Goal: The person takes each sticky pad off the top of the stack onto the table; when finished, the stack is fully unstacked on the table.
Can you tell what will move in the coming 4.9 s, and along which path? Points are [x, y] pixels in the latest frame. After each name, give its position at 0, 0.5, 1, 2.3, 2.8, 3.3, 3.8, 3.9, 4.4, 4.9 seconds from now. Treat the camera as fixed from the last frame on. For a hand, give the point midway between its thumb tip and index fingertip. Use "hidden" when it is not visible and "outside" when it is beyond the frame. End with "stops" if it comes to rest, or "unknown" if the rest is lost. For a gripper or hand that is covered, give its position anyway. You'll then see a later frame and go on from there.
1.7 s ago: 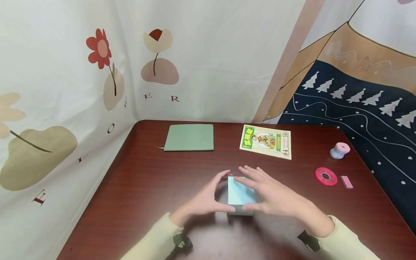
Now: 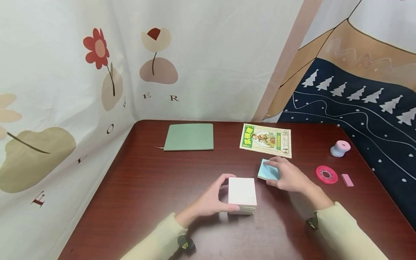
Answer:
pink sticky note pad: [242, 191] [242, 191] [242, 191] [258, 183] [294, 179] stops
right hand: [260, 173] [260, 173] [251, 169] [244, 187] [283, 180] [281, 180] [261, 174] [251, 178] [227, 195] [230, 196]

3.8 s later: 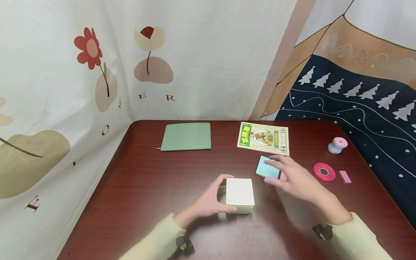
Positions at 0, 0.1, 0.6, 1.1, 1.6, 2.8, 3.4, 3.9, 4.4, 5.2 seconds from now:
yellow sticky note pad: [240, 191] [240, 191] [239, 192] [240, 192] [287, 186] [319, 194] stops
yellow sticky note pad: hidden hidden hidden hidden [239, 193] [239, 193] [239, 193] [240, 193] [243, 193] [280, 199]
right hand: [259, 173] [248, 178] [225, 195] [228, 196] [273, 187] [305, 193] [241, 192] [228, 196] [231, 197] [271, 201]

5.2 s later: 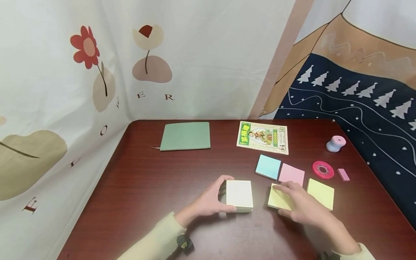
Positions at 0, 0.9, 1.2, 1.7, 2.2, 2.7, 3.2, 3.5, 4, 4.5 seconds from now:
yellow sticky note pad: [239, 194] [239, 194] [239, 194] [239, 194] [239, 193] [245, 170] [240, 157] stops
right hand: [271, 200] [275, 201] [264, 194] [230, 200] [228, 198] [234, 175] [231, 160] [232, 161] [231, 161] [229, 191]

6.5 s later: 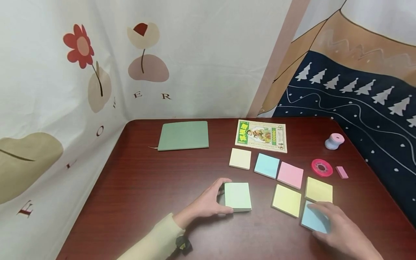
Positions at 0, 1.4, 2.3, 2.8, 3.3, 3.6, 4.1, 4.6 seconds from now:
green sticky note pad: [238, 195] [238, 196] [242, 188] [219, 161] [212, 163] stops
right hand: [305, 223] [229, 201] [231, 191] [210, 164] [202, 166] [203, 166] [217, 175] [227, 201]

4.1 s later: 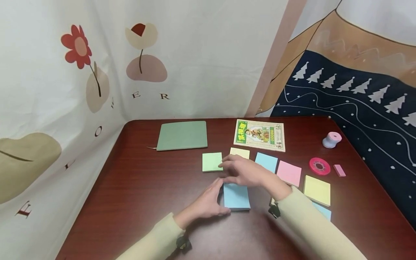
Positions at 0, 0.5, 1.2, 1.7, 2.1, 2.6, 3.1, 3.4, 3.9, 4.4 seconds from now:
blue sticky note pad: [237, 196] [236, 196] [262, 187] [346, 194] [349, 201] stops
pink sticky note pad: hidden hidden [237, 196] [237, 196] [237, 196] [237, 196] [237, 196] [236, 196] [238, 196] [262, 185]
right hand: [216, 174] [226, 200] [252, 192] [334, 194] [338, 201] [329, 188] [244, 198] [228, 201] [230, 199] [254, 188]

